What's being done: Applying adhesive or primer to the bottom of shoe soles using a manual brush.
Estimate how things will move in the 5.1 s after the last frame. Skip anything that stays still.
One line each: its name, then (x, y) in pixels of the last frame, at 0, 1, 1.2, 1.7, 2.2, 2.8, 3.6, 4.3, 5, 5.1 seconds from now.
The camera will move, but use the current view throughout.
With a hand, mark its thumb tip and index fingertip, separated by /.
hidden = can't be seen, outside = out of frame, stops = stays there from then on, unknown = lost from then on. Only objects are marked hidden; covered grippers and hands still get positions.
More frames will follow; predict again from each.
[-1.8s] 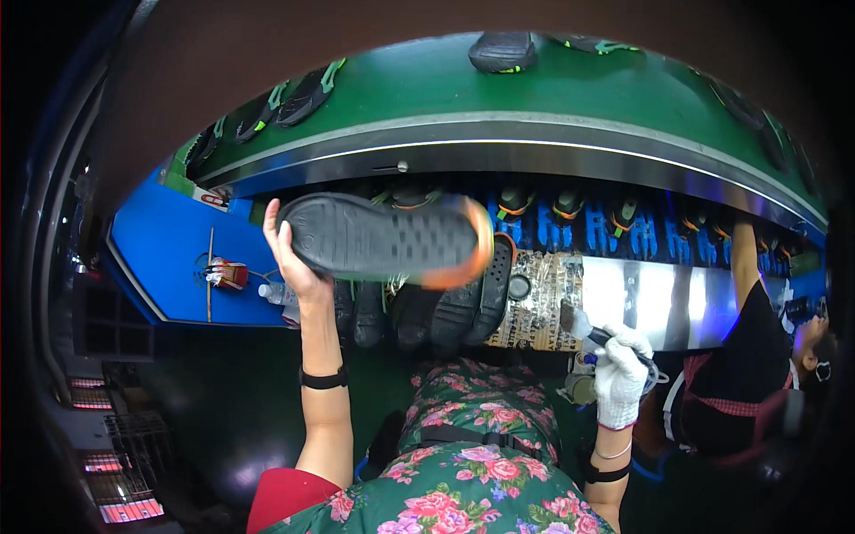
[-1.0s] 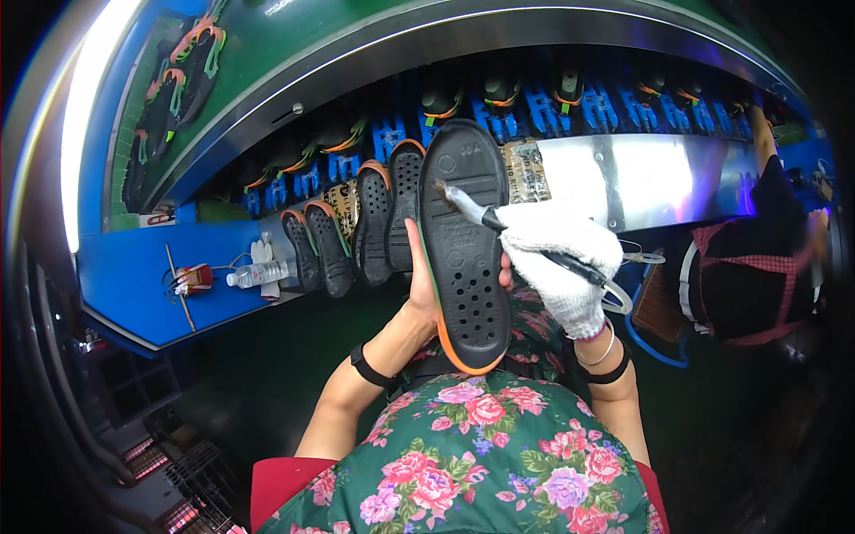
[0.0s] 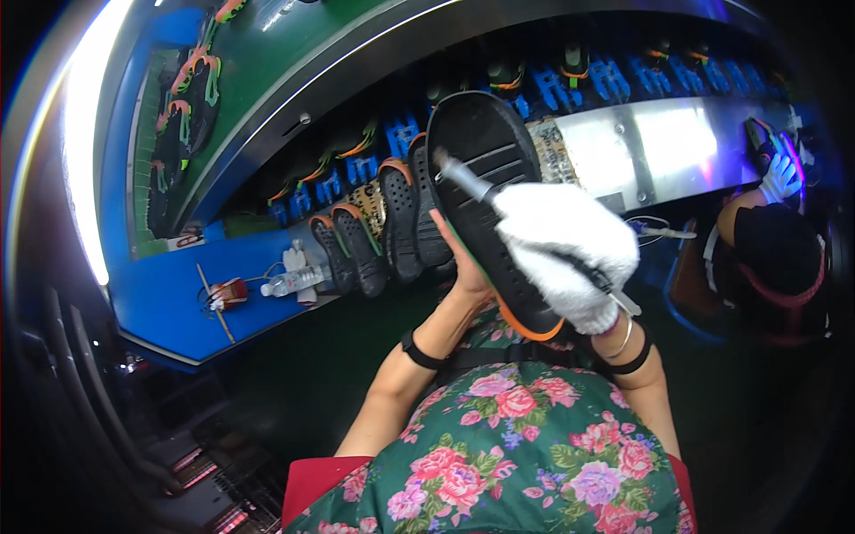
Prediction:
black shoe sole with orange and green trim: (492, 214) (466, 206) (465, 201) (455, 193) (440, 174) (433, 165) (437, 159) (441, 153) (460, 147) (460, 145)
glue brush with feed tube: (505, 206) (489, 260) (497, 248) (506, 273) (508, 275) (512, 282) (518, 276) (537, 271) (528, 289) (525, 291)
left hand: (420, 220)/(490, 191) (407, 220)/(503, 195) (401, 207)/(504, 192) (388, 198)/(496, 181) (359, 201)/(477, 151) (406, 195)/(476, 169) (359, 184)/(472, 141) (418, 180)/(492, 155) (438, 174)/(512, 163) (432, 170)/(510, 157)
right hand: (515, 265)/(495, 230) (508, 290)/(489, 273) (503, 286)/(484, 270) (507, 313)/(491, 300) (516, 310)/(501, 302) (520, 311)/(517, 303) (522, 309)/(520, 302) (537, 301)/(537, 289) (533, 325)/(525, 317) (532, 328)/(521, 324)

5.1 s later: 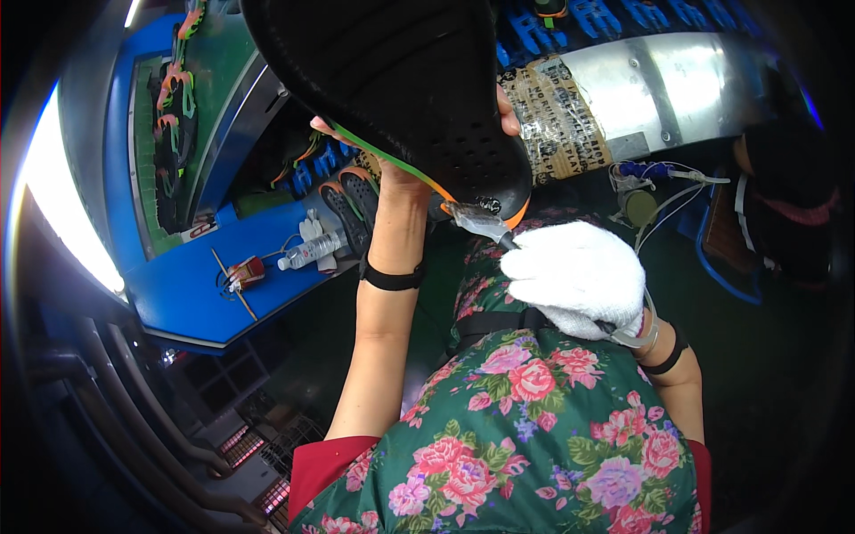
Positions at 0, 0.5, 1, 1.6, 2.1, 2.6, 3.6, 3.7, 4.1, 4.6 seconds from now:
black shoe sole with orange and green trim: (407, 87) (421, 80) (427, 77) (471, 94) (520, 113) (507, 145) (507, 145) (518, 150) (506, 146) (484, 124)
glue brush with feed tube: (518, 247) (524, 242) (543, 217) (524, 245) (518, 222) (551, 159) (509, 123) (518, 102) (513, 121) (493, 174)
left hand: (374, 121)/(478, 91) (342, 112)/(482, 83) (335, 111)/(485, 70) (339, 82)/(510, 47) (435, 66)/(535, 94) (467, 109)/(530, 123) (445, 159)/(526, 132) (457, 164)/(535, 140) (451, 166)/(530, 145) (434, 143)/(526, 123)
right hand: (530, 290)/(512, 286) (534, 287)/(516, 286) (549, 252)/(543, 242) (540, 269)/(534, 259) (545, 274)/(517, 272) (555, 183)/(551, 179) (539, 185)/(507, 169) (539, 188)/(502, 157) (532, 200)/(492, 174) (526, 206)/(507, 195)

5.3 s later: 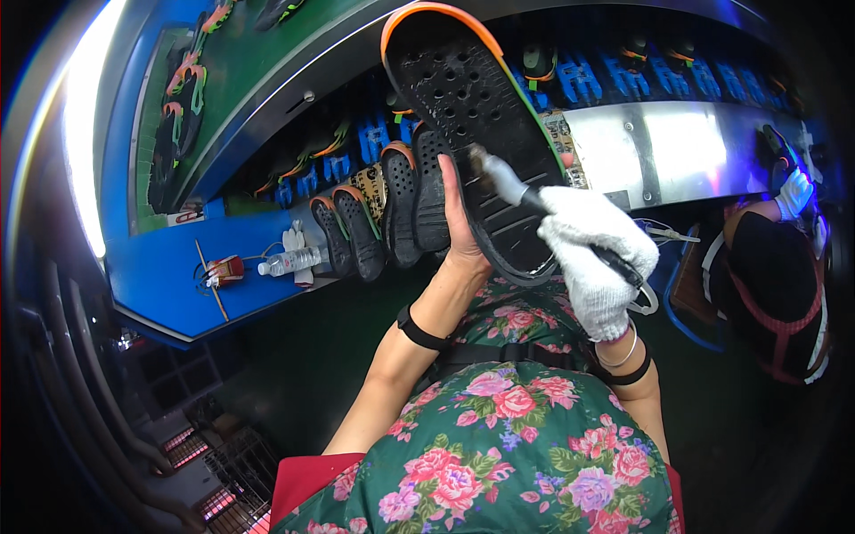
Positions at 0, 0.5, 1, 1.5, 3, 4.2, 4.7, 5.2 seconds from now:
black shoe sole with orange and green trim: (484, 140) (491, 141) (488, 138) (480, 141) (512, 151) (531, 184) (427, 165) (284, 191)
glue brush with feed tube: (540, 204) (544, 220) (519, 253) (531, 254) (513, 271) (600, 125) (579, 262) (572, 226)
left hand: (426, 155)/(529, 132) (429, 153)/(528, 129) (430, 148)/(531, 123) (413, 149)/(533, 117) (444, 128)/(532, 123) (484, 173)/(550, 183) (367, 185)/(460, 155) (237, 259)/(310, 180)
right hand: (539, 243)/(545, 236) (545, 251)/(551, 245) (537, 281)/(536, 279) (541, 293)/(541, 285) (528, 306)/(519, 294) (596, 158)/(577, 141) (597, 277)/(614, 271) (578, 234)/(582, 219)

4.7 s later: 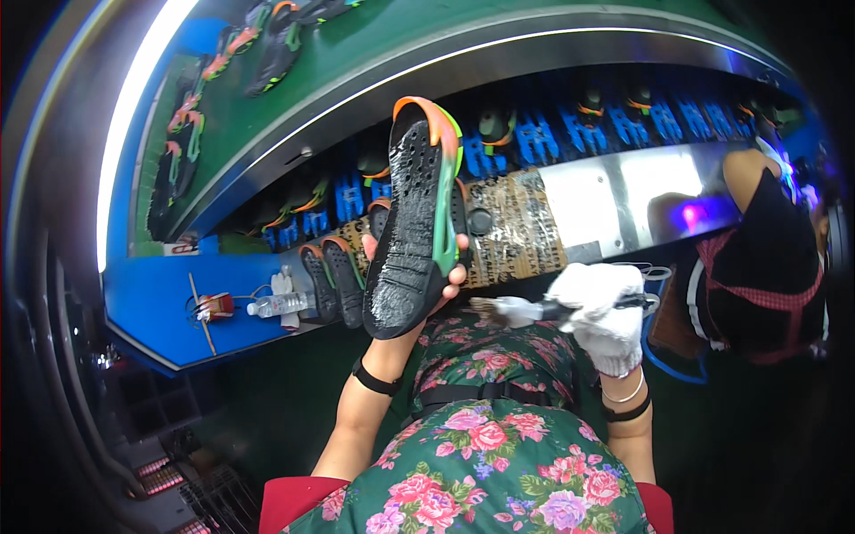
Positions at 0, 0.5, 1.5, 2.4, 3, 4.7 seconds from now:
black shoe sole with orange and green trim: (414, 220) (283, 237) hidden hidden hidden hidden
black shoe sole with orange and green trim: (275, 53) (275, 53) (299, 65) (405, 294) (455, 282) (504, 262)
glue brush with feed tube: (550, 310) (548, 276) (496, 287) (519, 269) (495, 255) (494, 229)
left hand: (359, 236)/(445, 212) (234, 295)/(307, 229) (293, 92)/(293, 87) (343, 197)/(368, 203) (392, 263)/(487, 262) (444, 259)/(508, 241)
right hand: (567, 323)/(583, 317) (554, 284)/(558, 270) (497, 289)/(493, 277) (533, 287)/(541, 275) (503, 275)/(501, 253) (496, 296)/(485, 254)

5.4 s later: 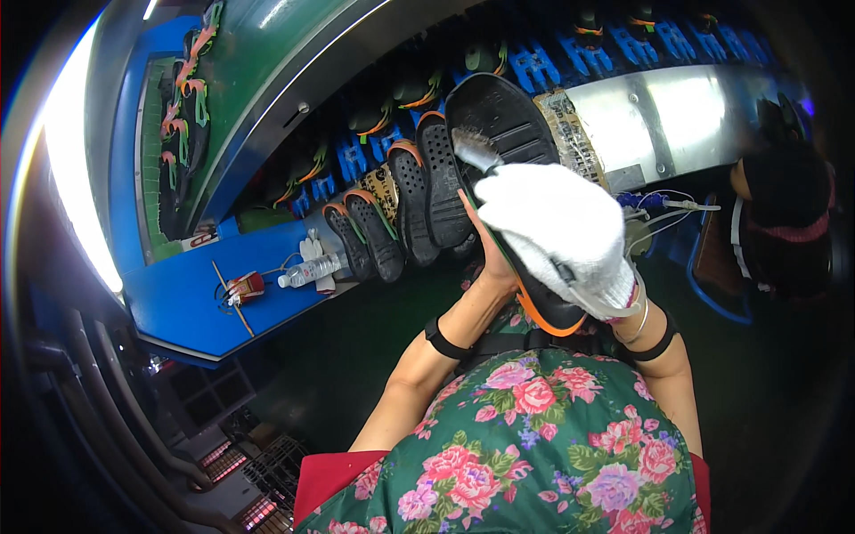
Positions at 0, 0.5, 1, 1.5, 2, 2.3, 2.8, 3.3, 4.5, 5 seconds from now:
black shoe sole with orange and green trim: (514, 200) (499, 197) (483, 194) (465, 179) (448, 160) (439, 145) (436, 136) (433, 128) (448, 123) (494, 144)
glue brush with feed tube: (508, 180) (518, 226) (508, 225) (521, 239) (515, 251) (519, 254) (536, 253) (539, 258) stops
right hand: (520, 235)/(501, 203) (523, 251)/(506, 229) (515, 262)/(497, 244) (533, 274)/(515, 256) (528, 289)/(512, 279) (531, 289)/(515, 283) (548, 283)/(543, 271) (548, 287)/(546, 278) (556, 280)/(549, 272) (553, 305)/(543, 294)

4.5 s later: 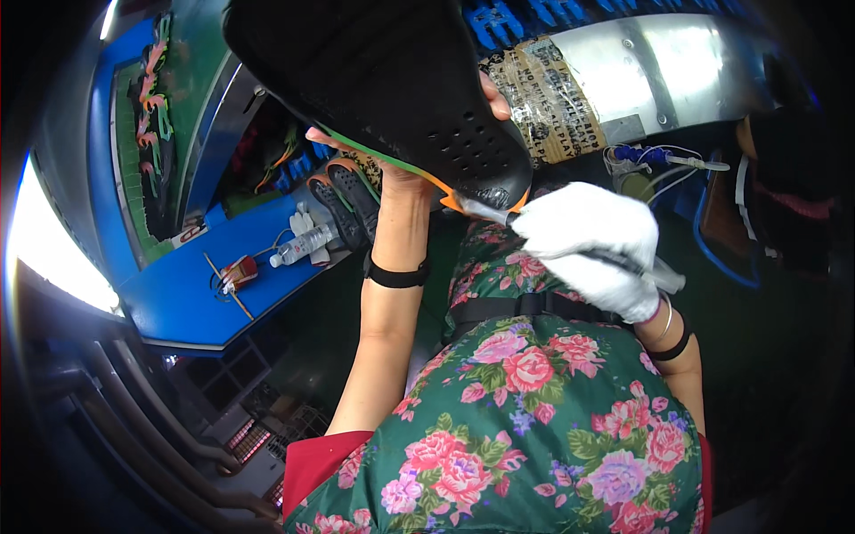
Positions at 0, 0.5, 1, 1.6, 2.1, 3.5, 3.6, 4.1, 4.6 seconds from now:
black shoe sole with orange and green trim: (394, 83) (458, 100) (532, 109) (501, 132) (493, 128) (470, 107) (466, 99) (445, 76) (426, 73)
glue brush with feed tube: (528, 226) (524, 222) (523, 240) (563, 181) (565, 177) (496, 154) (514, 123) (493, 178) (513, 178)
left hand: (376, 120)/(469, 83) (334, 87)/(492, 47) (440, 63)/(543, 95) (476, 133)/(517, 132) (420, 169)/(468, 143) (425, 132)/(519, 110) (424, 121)/(514, 94) (394, 99)/(509, 45) (374, 103)/(492, 39)
right hand: (541, 252)/(530, 244) (538, 281)/(525, 270) (540, 281)/(514, 281) (548, 195)/(537, 184) (551, 219)/(540, 210) (515, 206)/(487, 181) (525, 198)/(500, 171) (507, 218)/(487, 205) (523, 232)/(507, 222)

